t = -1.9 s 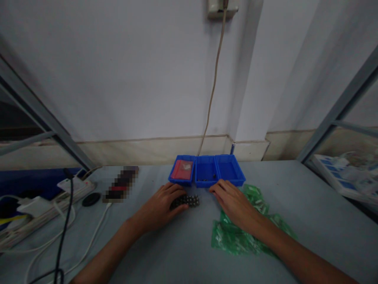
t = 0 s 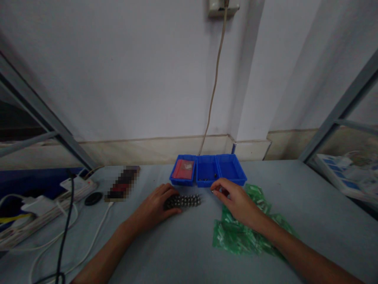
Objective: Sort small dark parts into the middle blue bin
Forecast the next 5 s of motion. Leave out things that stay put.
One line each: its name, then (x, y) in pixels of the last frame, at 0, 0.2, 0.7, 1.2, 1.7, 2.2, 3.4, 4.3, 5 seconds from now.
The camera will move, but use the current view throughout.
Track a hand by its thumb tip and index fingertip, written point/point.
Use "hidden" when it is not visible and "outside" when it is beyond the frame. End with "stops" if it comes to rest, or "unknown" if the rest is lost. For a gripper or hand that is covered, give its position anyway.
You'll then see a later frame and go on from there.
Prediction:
small dark part: (213, 192) (213, 188) (213, 188) (220, 184) (220, 183) (220, 185) (221, 183) (218, 185) (215, 186)
left hand: (181, 211)/(180, 197) (184, 208)/(184, 194) (186, 207)/(186, 196) (183, 207)/(183, 197) (181, 206)/(182, 196) (182, 207)/(183, 197) (181, 204)/(181, 198) (180, 202)/(181, 198) (178, 197)/(181, 198)
right hand: (215, 191)/(212, 191) (213, 190)/(213, 190) (213, 189)/(213, 190) (218, 178)/(222, 190) (220, 178)/(224, 190) (219, 179)/(223, 191) (221, 175)/(225, 190) (218, 179)/(218, 188) (215, 184)/(218, 186)

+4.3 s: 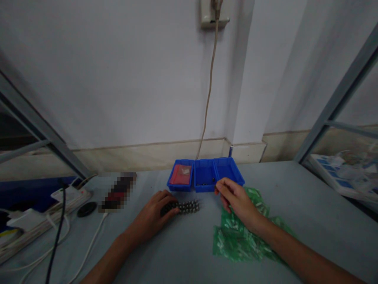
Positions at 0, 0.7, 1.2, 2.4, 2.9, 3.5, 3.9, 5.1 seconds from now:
cluster of small dark metal parts: (184, 207) (187, 207) (187, 208) (192, 207) stops
left hand: (178, 209)/(179, 204) (176, 204)/(179, 204) (176, 204)/(179, 204) (198, 215)/(191, 198) (195, 216)/(186, 203) (194, 212)/(186, 205) stops
right hand: (216, 183)/(217, 192) (213, 189)/(216, 190) (213, 188)/(216, 191) (216, 183)/(219, 186) (217, 184)/(216, 185) (218, 181)/(219, 193) (217, 176)/(222, 189) (221, 182)/(223, 188)

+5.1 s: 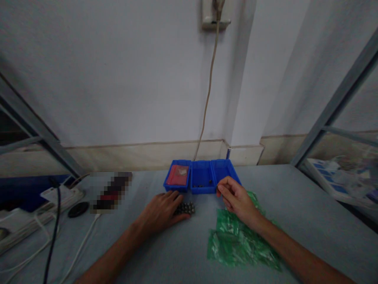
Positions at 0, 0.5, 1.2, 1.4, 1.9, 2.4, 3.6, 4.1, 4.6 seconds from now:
left hand: (190, 215)/(181, 205) (190, 216)/(183, 206) (191, 220)/(197, 202) (191, 217)/(198, 207) (193, 214)/(199, 205) (195, 216)/(199, 212) (192, 215)/(189, 203) (193, 215)/(191, 206) (193, 216)/(192, 204)
right hand: (218, 185)/(220, 191) (214, 189)/(216, 191) (216, 190)/(217, 196) (216, 190)/(217, 196) (215, 190)/(217, 196) (215, 190)/(217, 195) (218, 186)/(225, 201) (217, 188)/(224, 202) (216, 190)/(224, 204)

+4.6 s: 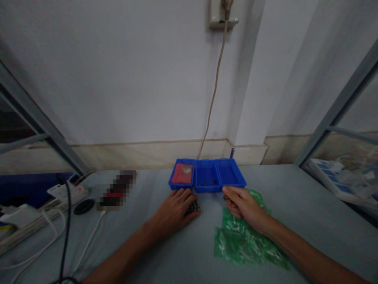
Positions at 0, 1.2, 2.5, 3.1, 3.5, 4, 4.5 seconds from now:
right hand: (223, 188)/(230, 202) (221, 189)/(224, 192) (221, 189)/(219, 186) stops

